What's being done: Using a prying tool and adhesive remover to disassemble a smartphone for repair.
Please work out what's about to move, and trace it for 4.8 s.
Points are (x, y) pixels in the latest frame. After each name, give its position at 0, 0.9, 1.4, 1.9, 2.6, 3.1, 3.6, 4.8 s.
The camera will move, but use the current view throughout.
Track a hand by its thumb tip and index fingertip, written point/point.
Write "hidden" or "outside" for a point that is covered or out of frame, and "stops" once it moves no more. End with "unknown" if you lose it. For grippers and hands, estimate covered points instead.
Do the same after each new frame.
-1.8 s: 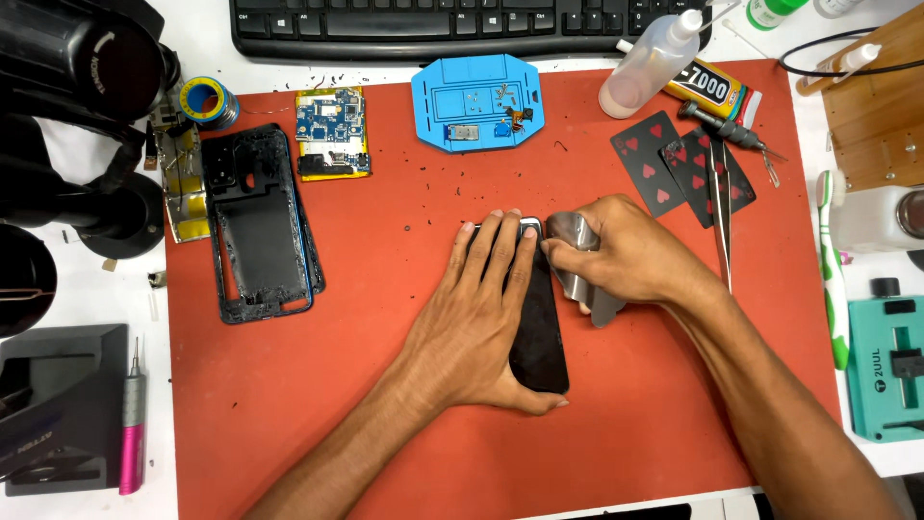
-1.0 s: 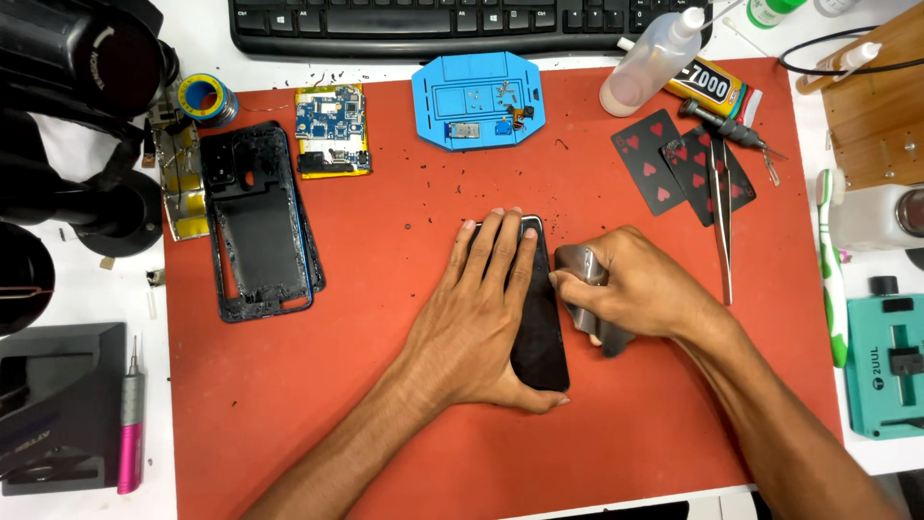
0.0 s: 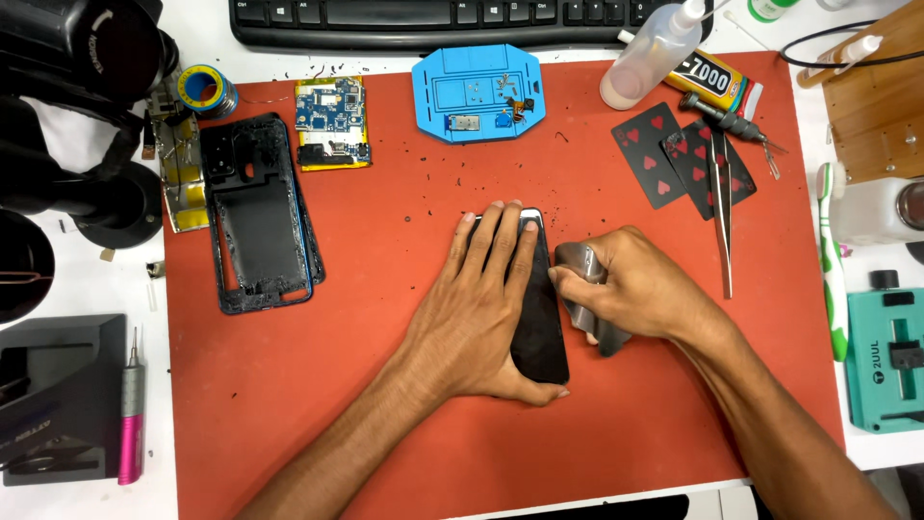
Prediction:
flat metal prying tool: (588, 298) (590, 312) (589, 327) (594, 348) (602, 309) (565, 221) (557, 218) (564, 259)
black smartphone: (521, 298) (520, 297) (520, 298) (520, 297) (521, 286) (502, 265) stops
left hand: (562, 392)/(534, 224) (564, 392)/(532, 224) (564, 388)/(532, 225) (561, 388)/(534, 224) (562, 386)/(531, 216) (553, 360)/(508, 194) (554, 361)/(504, 193) (557, 355)/(513, 197)
right hand: (555, 276)/(596, 296) (558, 293)/(595, 317) (560, 304)/(596, 336) (562, 327)/(604, 360) (575, 281)/(591, 323) (530, 193)/(553, 232) (520, 194)/(558, 224) (535, 242)/(571, 269)

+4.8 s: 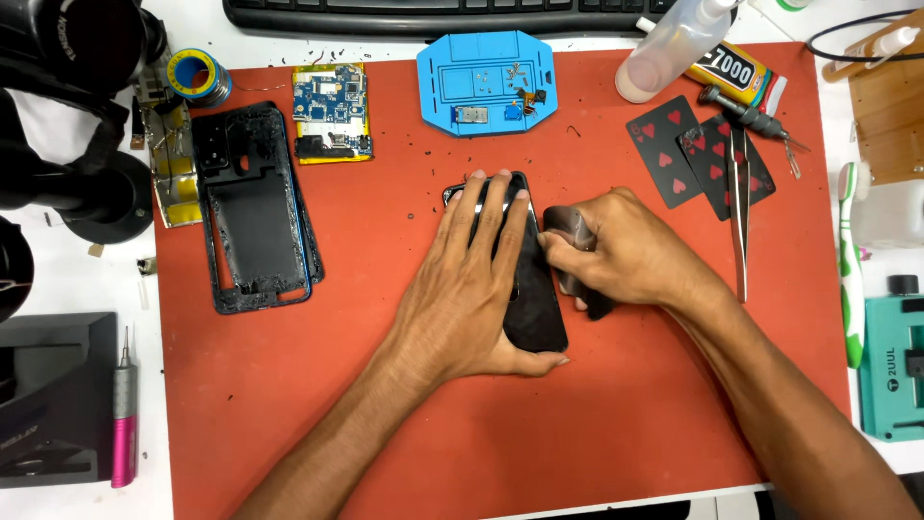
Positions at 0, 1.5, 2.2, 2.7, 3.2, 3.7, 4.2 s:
flat metal prying tool: (575, 260) (590, 312) (595, 332) (594, 313) (593, 309) (591, 301) (587, 289)
right hand: (544, 241)/(582, 270) (558, 292)/(598, 326) (564, 314)/(602, 356) (565, 288)/(586, 326) (558, 286)/(603, 314) (552, 272)/(585, 310) (547, 259)/(581, 300)

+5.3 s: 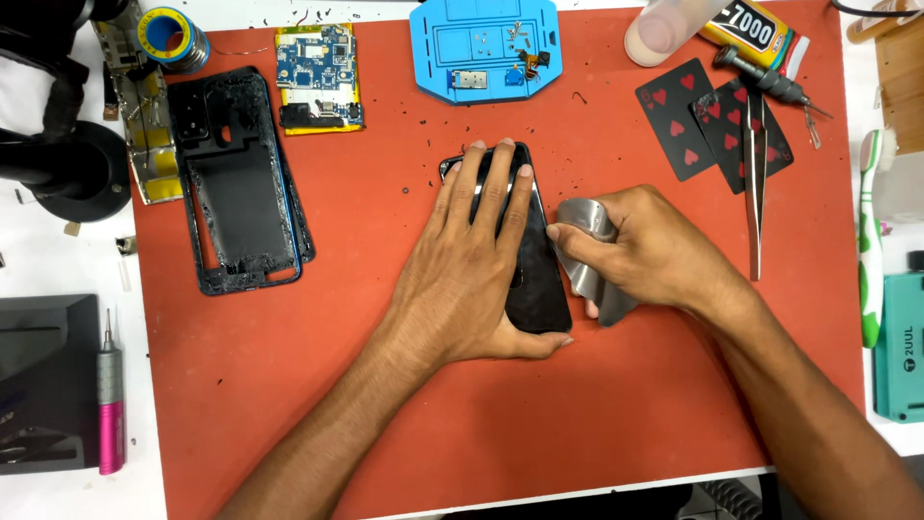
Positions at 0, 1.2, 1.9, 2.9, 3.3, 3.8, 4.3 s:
flat metal prying tool: (592, 260) (599, 288) (603, 298) (609, 321) (610, 329) (614, 337) (617, 336)
right hand: (551, 232)/(587, 267) (554, 266)/(595, 307) (558, 276)/(595, 321) (563, 301)/(605, 338) (564, 309)/(610, 345) (567, 318)/(610, 362) (563, 318)/(607, 354)

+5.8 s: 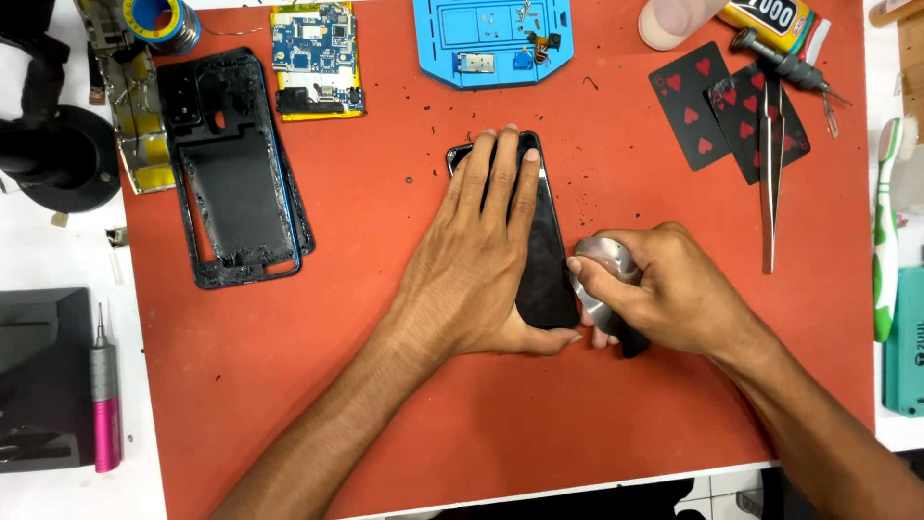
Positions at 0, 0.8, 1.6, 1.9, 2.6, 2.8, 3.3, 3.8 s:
flat metal prying tool: (609, 293) (617, 290) (614, 291) (611, 289) (605, 270) (607, 275) (605, 269) (601, 259)
right hand: (572, 266)/(583, 292) (578, 269)/(613, 303) (573, 272)/(609, 307) (572, 264)/(605, 298) (565, 244)/(603, 283) (568, 250)/(601, 288) (566, 240)/(583, 271) (561, 227)/(577, 266)

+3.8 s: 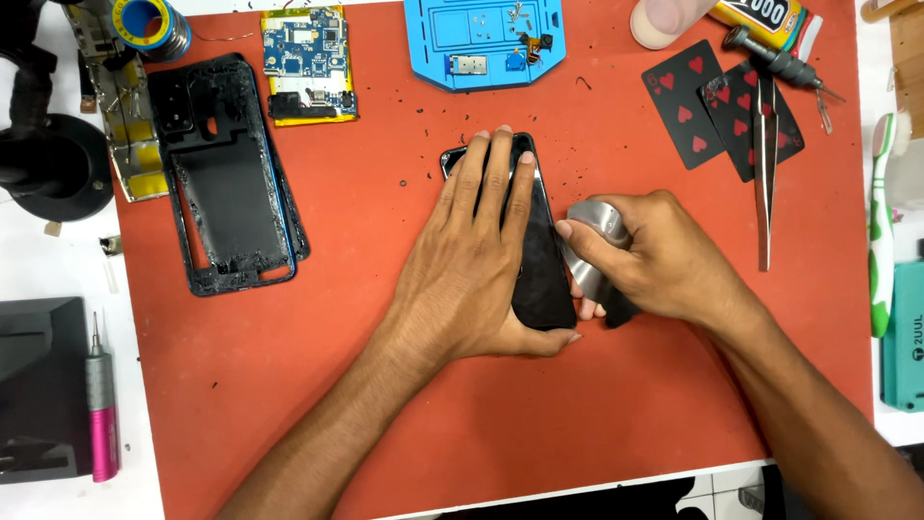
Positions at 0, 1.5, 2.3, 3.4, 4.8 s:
flat metal prying tool: (598, 260) (574, 153) (577, 167) (592, 253) (599, 275)
left hand: (581, 325)/(527, 160) (574, 338)/(522, 157) (576, 337)/(527, 149) (570, 335)/(555, 170) (562, 338)/(550, 173)
right hand: (557, 228)/(574, 267) (525, 122)/(546, 161) (531, 143)/(575, 182) (556, 230)/(590, 264) (558, 254)/(603, 287)

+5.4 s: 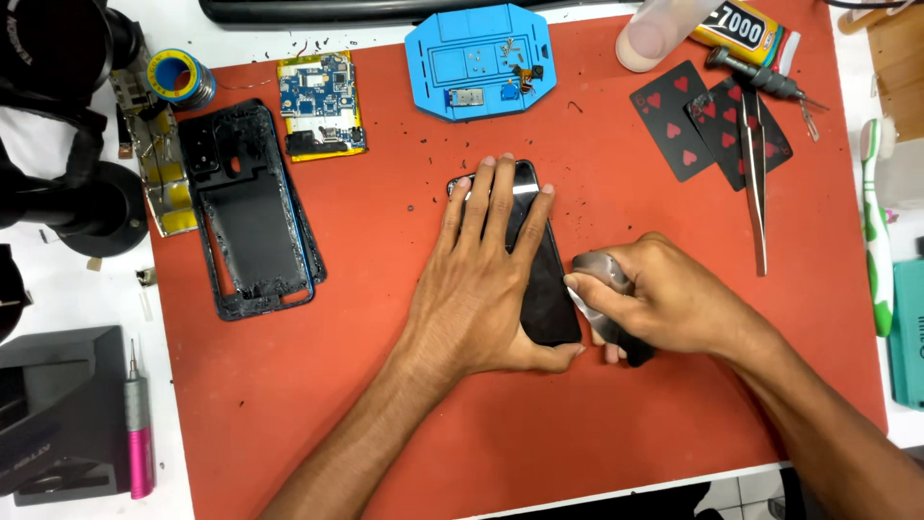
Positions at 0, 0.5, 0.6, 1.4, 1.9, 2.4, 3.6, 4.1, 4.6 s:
flat metal prying tool: (606, 305) (602, 296) (601, 295) (605, 300) (606, 293) (611, 296) (603, 307) (605, 317) (608, 326)
left hand: (573, 347)/(548, 191) (591, 346)/(549, 195) (592, 349)/(549, 192) (572, 347)/(549, 184) (584, 347)/(545, 181) (587, 357)/(558, 218) (583, 354)/(549, 207) (581, 351)/(542, 198) (572, 355)/(546, 192)
right hand: (570, 281)/(618, 311) (563, 264)/(593, 311) (562, 264)/(589, 308) (564, 270)/(606, 309) (559, 271)/(596, 302) (576, 276)/(591, 314) (561, 270)/(591, 316) (563, 281)/(599, 327) (571, 290)/(629, 316)

